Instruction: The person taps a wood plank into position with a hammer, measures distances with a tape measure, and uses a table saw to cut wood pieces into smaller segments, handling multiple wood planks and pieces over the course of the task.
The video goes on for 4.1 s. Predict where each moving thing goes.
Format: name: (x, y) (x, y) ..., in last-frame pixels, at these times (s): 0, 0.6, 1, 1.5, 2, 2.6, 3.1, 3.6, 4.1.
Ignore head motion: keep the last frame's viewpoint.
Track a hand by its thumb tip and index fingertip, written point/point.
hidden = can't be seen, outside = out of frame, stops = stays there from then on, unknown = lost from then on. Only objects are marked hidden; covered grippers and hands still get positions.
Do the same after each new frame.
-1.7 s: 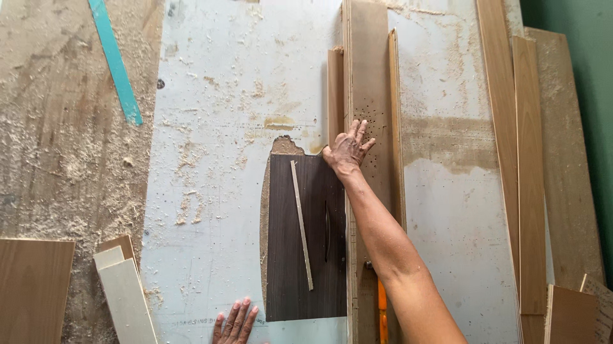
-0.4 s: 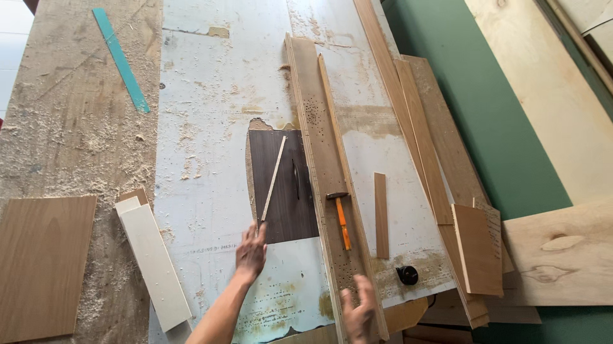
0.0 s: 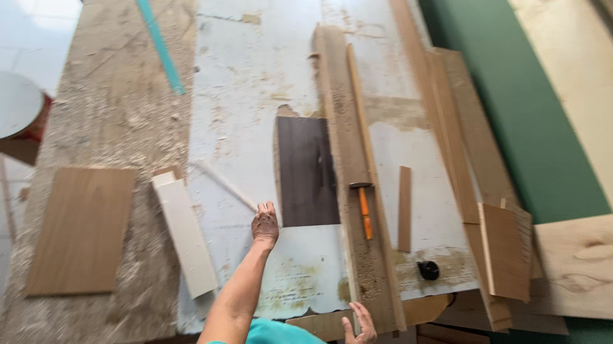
wood-veneer plank with white back: (187, 239) (187, 239) (187, 239) (209, 225) (331, 263) (330, 254) (330, 242) (328, 224) (327, 195)
left hand: (267, 215)/(270, 210) (182, 265)/(187, 265) (200, 264)/(165, 258) (227, 264)/(220, 264) (323, 288)/(314, 270) (327, 291)/(328, 254) (327, 274)/(329, 239) (325, 265)/(324, 233) (298, 244)/(289, 217)
right hand: (344, 318)/(350, 304) (325, 309)/(326, 296) (316, 309)/(315, 297) (309, 312)/(309, 300) (337, 313)/(339, 310) (350, 319)/(345, 289) (353, 293)/(340, 270) (347, 275)/(339, 255) (339, 242)/(336, 225)

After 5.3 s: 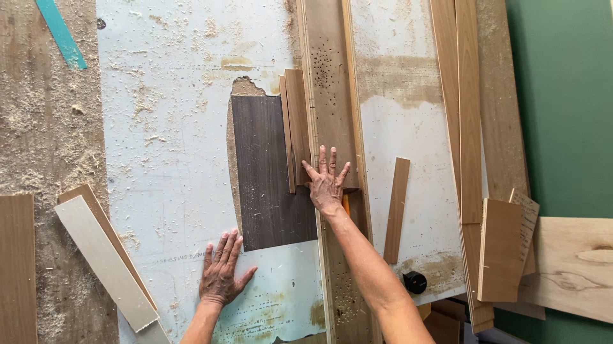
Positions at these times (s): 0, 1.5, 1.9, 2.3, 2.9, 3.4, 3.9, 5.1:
wood-veneer plank with white back: (298, 128) (353, 53) (389, 209) stops
thin brown offcut strip: (287, 135) (287, 135) (287, 135) (214, 238) outside outside outside hidden
brown wood-veneer plank: (115, 239) (115, 239) (115, 239) (115, 239) (115, 239) (115, 239) (96, 292) (305, 284)
left hand: (256, 271)/(240, 241) (250, 261)/(238, 235) (246, 163)/(268, 137) (233, 223)/(229, 215) outside (156, 311)/(108, 309) (128, 325)/(104, 331) (299, 318)/(302, 316)
right hand: (310, 188)/(304, 165) (346, 104)/(363, 82) (390, 256)/(417, 242) (389, 323)/(406, 315) (337, 336)/(346, 319) outside/(328, 331) outside/(316, 338) outside/(308, 341)

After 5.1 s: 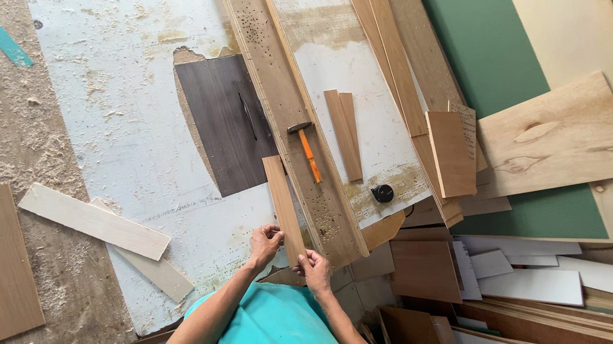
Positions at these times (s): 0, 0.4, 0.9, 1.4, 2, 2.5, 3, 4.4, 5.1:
brown wood-veneer plank: (284, 212) (283, 209) (265, 205) (277, 204) (283, 194) (279, 180) (273, 155) (243, 78) (221, 18)
left hand: (283, 235)/(286, 234) (276, 234)/(275, 211) (260, 211)/(264, 209) (287, 241)/(271, 208) (288, 232)/(279, 199) (284, 217)/(274, 184) (245, 199)/(223, 174) (229, 192)/(210, 170) (230, 189)/(207, 168)
right hand: (301, 259)/(298, 256) (310, 256)/(309, 246) (327, 243)/(331, 233) (303, 262)/(303, 251) (315, 247)/(298, 227) (309, 227)/(295, 212) (298, 205)/(288, 187) (277, 124)/(258, 108) (226, 61)/(238, 50)

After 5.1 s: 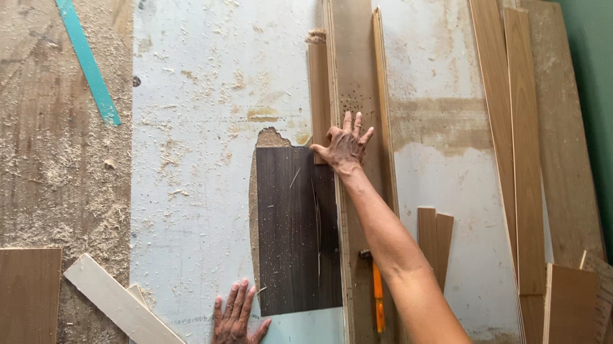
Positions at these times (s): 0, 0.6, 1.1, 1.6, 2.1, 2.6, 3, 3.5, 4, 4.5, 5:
brown wood-veneer plank: (320, 102) (451, 187) (423, 238) stops
wood-veneer plank with white back: (123, 308) (123, 308) (120, 309) (219, 323) outside outside outside outside outside outside (328, 329)
left hand: (271, 322)/(253, 291) (270, 330)/(251, 300) outside outside outside outside outside outside outside outside outside
right hand: (312, 155)/(329, 145) (447, 274)/(452, 248) outside outside outside outside outside outside outside outside outside

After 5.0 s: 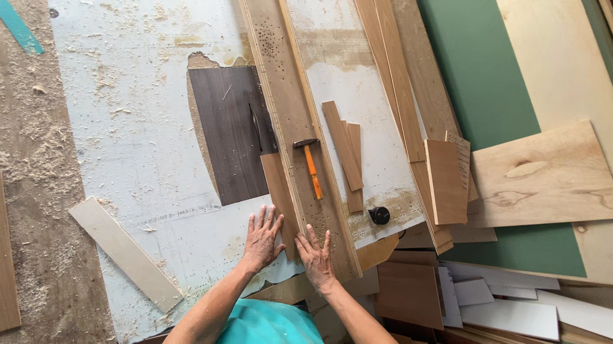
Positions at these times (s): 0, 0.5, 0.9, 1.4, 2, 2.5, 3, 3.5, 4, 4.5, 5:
wood-veneer plank with white back: (281, 206) (278, 191) (271, 170) (264, 133) (255, 97) (240, 45) (236, 27) (308, 5) (350, 147) stops
thin brown and white offcut strip: hidden hidden hidden hidden (243, 98) (243, 98) (243, 98) (243, 98) (243, 98) (181, 166) outside
left hand: (285, 250)/(283, 218) (280, 236)/(278, 205) (254, 217)/(242, 189) (228, 209)/(208, 185) (226, 208)/(207, 183) (226, 208)/(206, 182) (227, 204)/(205, 181) (219, 197)/(204, 175) (215, 98)/(234, 81) (189, 184)/(185, 169) (19, 299)/outside
right hand: (306, 255)/(295, 241) (303, 243)/(296, 225) (294, 221)/(291, 203) (284, 184)/(281, 166) (279, 145)/(270, 126) (259, 94)/(254, 74) (222, 64)/(251, 40) (311, 60)/(313, 42) (356, 184)/(365, 174) (362, 235)/(365, 230) (333, 260)/(336, 251)

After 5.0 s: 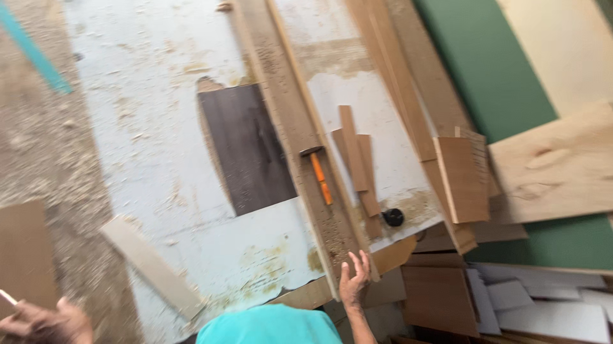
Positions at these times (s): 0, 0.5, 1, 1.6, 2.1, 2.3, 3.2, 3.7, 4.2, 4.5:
thin brown and white offcut strip: (11, 300) outside hidden hidden hidden hidden hidden hidden hidden hidden
wood-veneer plank with pale back: (153, 268) (179, 248) (286, 238) (302, 228) (298, 218) (296, 211) (288, 183) (279, 157) (272, 134) (267, 122)
left hand: (62, 305)/(38, 307) (190, 264)/(188, 270) (289, 258)/(282, 245) (305, 267)/(300, 232) (302, 255)/(297, 219) (300, 248)/(295, 213) (249, 230)/(233, 206) (248, 227)/(231, 203) stops
right hand: (347, 265)/(350, 256) (308, 281)/(309, 271) (304, 287)/(307, 278) (323, 294)/(323, 275) (330, 267)/(314, 248) (327, 258)/(310, 241) (309, 233)/(304, 214) (301, 206)/(296, 188) (295, 183)/(287, 164) (291, 171)/(283, 152)

